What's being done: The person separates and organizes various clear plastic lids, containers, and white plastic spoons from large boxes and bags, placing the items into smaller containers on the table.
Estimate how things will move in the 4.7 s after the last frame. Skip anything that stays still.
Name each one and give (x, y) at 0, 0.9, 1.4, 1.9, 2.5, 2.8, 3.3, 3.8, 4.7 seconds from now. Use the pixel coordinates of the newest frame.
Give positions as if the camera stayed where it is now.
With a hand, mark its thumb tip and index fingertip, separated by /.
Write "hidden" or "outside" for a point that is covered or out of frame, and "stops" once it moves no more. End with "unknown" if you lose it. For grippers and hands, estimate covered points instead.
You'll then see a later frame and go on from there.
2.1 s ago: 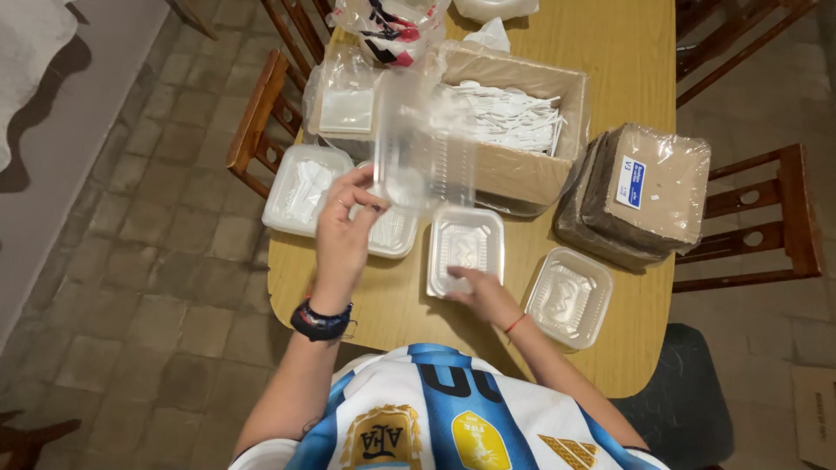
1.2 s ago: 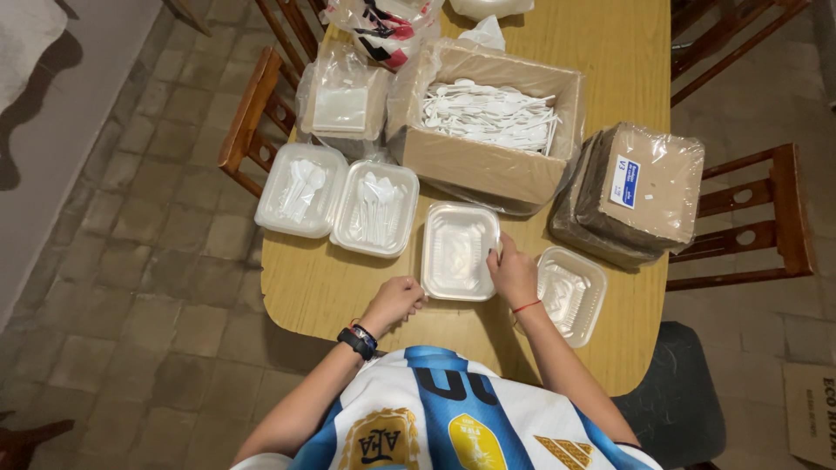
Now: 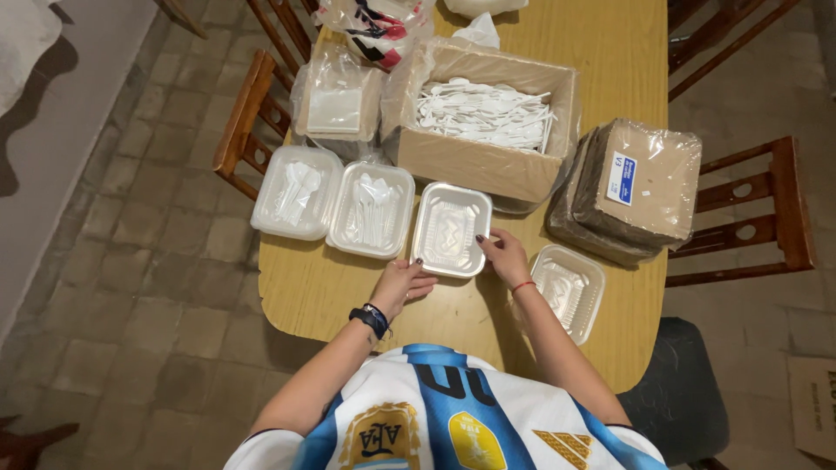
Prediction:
stack of whitish plastic containers: (451, 230) (448, 248) stops
nested clear plastic containers: (563, 295) (586, 264) (505, 188) (494, 186) (477, 183) (468, 164) (421, 186) (443, 185) (378, 157)
left hand: (420, 261)/(426, 268) (459, 278)/(468, 277) (481, 276)/(476, 263) (469, 269)/(466, 265) (436, 240)/(433, 245) (443, 233)/(440, 238) (445, 237)/(449, 235) (448, 247)/(449, 249) (353, 215)/(357, 221)
right hand: (481, 239)/(484, 237) (586, 292)/(591, 282) (503, 224)/(505, 212) (498, 229)/(500, 212) (519, 226)/(537, 210) (453, 248)/(459, 232) (458, 236)/(458, 225) (487, 230)/(492, 231) (558, 202)/(580, 183)

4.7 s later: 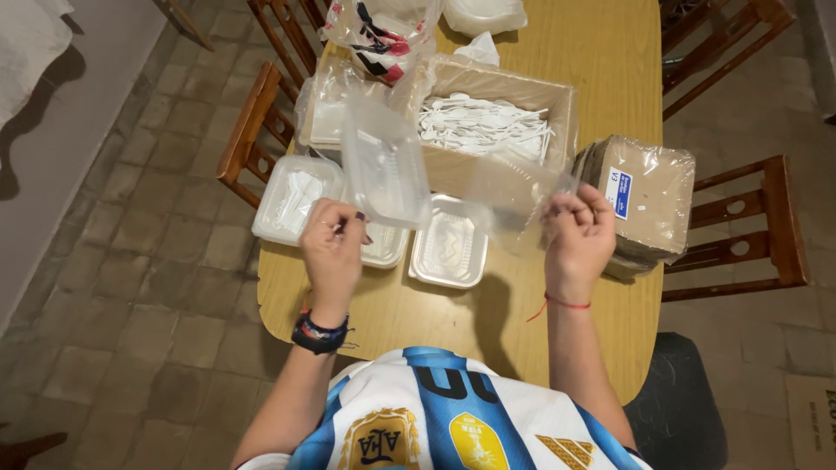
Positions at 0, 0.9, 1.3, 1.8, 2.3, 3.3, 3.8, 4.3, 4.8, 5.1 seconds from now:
nested clear plastic containers: (385, 159) (360, 150) (419, 160) (468, 182) (470, 188) (436, 192) (447, 193) (388, 151) (382, 154) (403, 160)
clear plastic container: (519, 200) (451, 241) hidden hidden hidden hidden hidden hidden hidden hidden
clear plastic container: hidden hidden hidden hidden hidden hidden (502, 169) (528, 189) (455, 243) hidden
left hand: (359, 215)/(362, 222) (334, 214)/(339, 223) (392, 224)/(396, 226) (452, 246)/(450, 242) (453, 246)/(450, 244) (450, 246)/(455, 240) (429, 244)/(438, 246) (353, 212)/(359, 217) (343, 215)/(354, 222) (363, 223)/(374, 229)
right hand: (559, 208)/(581, 190) (431, 290)/(429, 276) (485, 233)/(493, 219) (466, 260)/(467, 235) (466, 268)/(470, 242) (461, 247)/(461, 236) (543, 217)/(547, 209) (535, 217)/(554, 199) (424, 283)/(424, 261) (456, 256)/(465, 239)

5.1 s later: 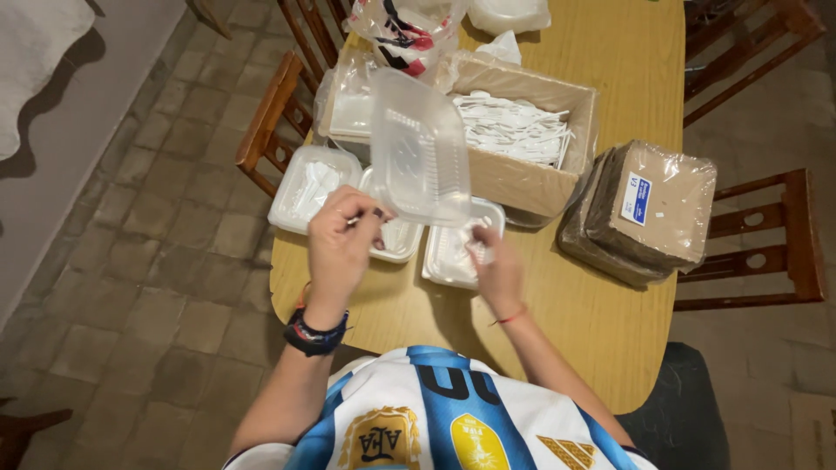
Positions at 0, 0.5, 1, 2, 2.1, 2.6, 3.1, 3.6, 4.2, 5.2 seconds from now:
nested clear plastic containers: (421, 148) (480, 180) (490, 186) (451, 197) (453, 192) (420, 149) (385, 133) (411, 141) (551, 211) (659, 185)
clear plastic container: hidden hidden hidden hidden (494, 163) (545, 176) (467, 230) (467, 230) hidden hidden
left hand: (378, 210)/(389, 216) (465, 249)/(469, 244) (467, 245)/(476, 256) (467, 247)/(469, 252) (458, 243)/(461, 251) (384, 215)/(393, 220) (359, 206)/(368, 210) (379, 209)/(389, 214) (489, 258)/(497, 264) (473, 257)/(479, 257)
right hand: (467, 247)/(476, 231) (480, 257)/(486, 232) (483, 267)/(489, 245) (506, 240)/(510, 228) (543, 219)/(547, 216) (563, 205)/(582, 187) (440, 266)/(436, 251) (431, 271)/(435, 244) (608, 242)/(596, 223) (692, 205)/(713, 192)

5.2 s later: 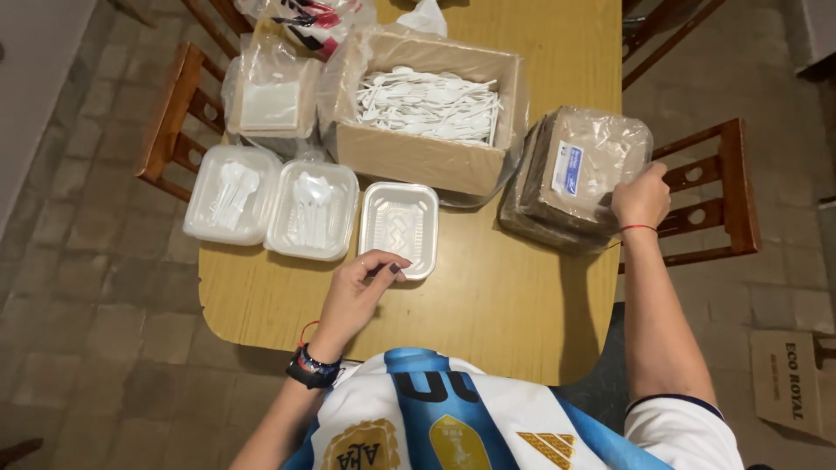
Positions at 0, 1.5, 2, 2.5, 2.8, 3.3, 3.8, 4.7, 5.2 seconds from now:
white plastic spoon: hidden (384, 121) (384, 168) (394, 216) hidden hidden hidden hidden hidden
white plastic spoon: hidden hidden hidden hidden hidden hidden (441, 145) (398, 219) hidden
left hand: (395, 267)/(404, 265) (350, 197)/(361, 192) (392, 183)/(401, 189) (401, 231)/(389, 212) (403, 244)/(392, 227) (402, 240)/(395, 224) (400, 204)/(405, 198) (408, 237)/(398, 238) (408, 241)/(400, 222)
right hand: (630, 184)/(649, 170) (389, 136)/(375, 120) (405, 209)/(388, 190) (448, 115)/(466, 117) (446, 122)/(470, 123) (474, 119)/(482, 119) (445, 171)/(447, 171) (459, 130)/(471, 129) (450, 141)/(468, 138)

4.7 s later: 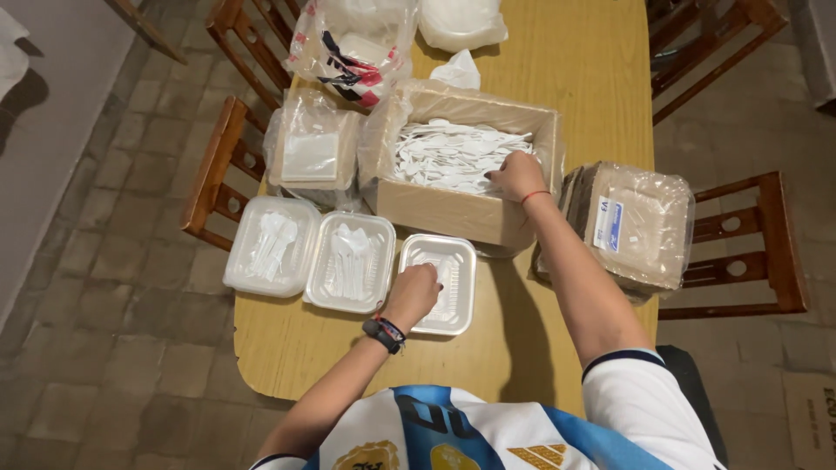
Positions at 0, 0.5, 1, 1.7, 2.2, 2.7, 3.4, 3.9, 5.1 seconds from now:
white plastic spoon: hidden hidden (515, 149) (457, 257) (437, 272) hidden hidden hidden hidden
white plastic spoon: hidden hidden hidden hidden hidden hidden (464, 205) (431, 252) hidden
left hand: (440, 284)/(430, 285) (439, 286)/(430, 265) (434, 263)/(437, 264) (456, 275)/(452, 276) (444, 297)/(431, 296) (448, 291)/(434, 275) (446, 225)/(448, 213) (436, 267)/(431, 271) (444, 281)/(426, 261)
right hand: (490, 174)/(502, 173) (479, 182)/(496, 178) (519, 147)/(527, 150) (477, 232)/(479, 230) (488, 171)/(485, 168) (481, 178)/(484, 172) (472, 224)/(472, 226) (469, 202)/(470, 203) (484, 151)/(483, 151)

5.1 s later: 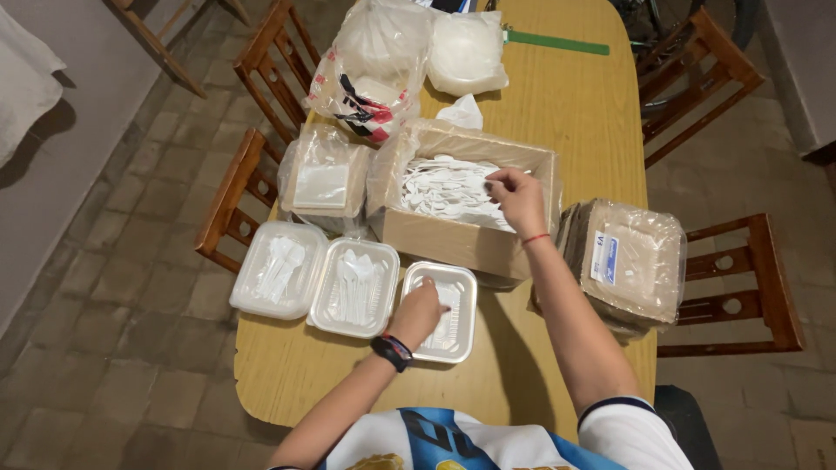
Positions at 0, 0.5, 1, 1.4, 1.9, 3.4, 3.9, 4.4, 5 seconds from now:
white plastic spoon: (492, 189) (455, 297) (438, 296) hidden hidden hidden hidden hidden hidden
white plastic spoon: hidden hidden hidden hidden hidden hidden hidden (445, 223) (447, 290)
left hand: (447, 308)/(430, 288) (449, 319)/(449, 315) (436, 313)/(428, 299) (437, 315)/(426, 291) (444, 297)/(435, 284) (440, 299)/(434, 293) (446, 282)/(438, 274) (452, 230)/(450, 235) (447, 299)/(438, 284)
right hand: (489, 184)/(488, 184) (464, 296)/(466, 283) (501, 220)/(506, 214) (513, 197)/(511, 195) (508, 194)/(508, 195) (481, 209)/(480, 206) (489, 211)/(487, 210) (459, 247)/(460, 245) (491, 199)/(491, 195)

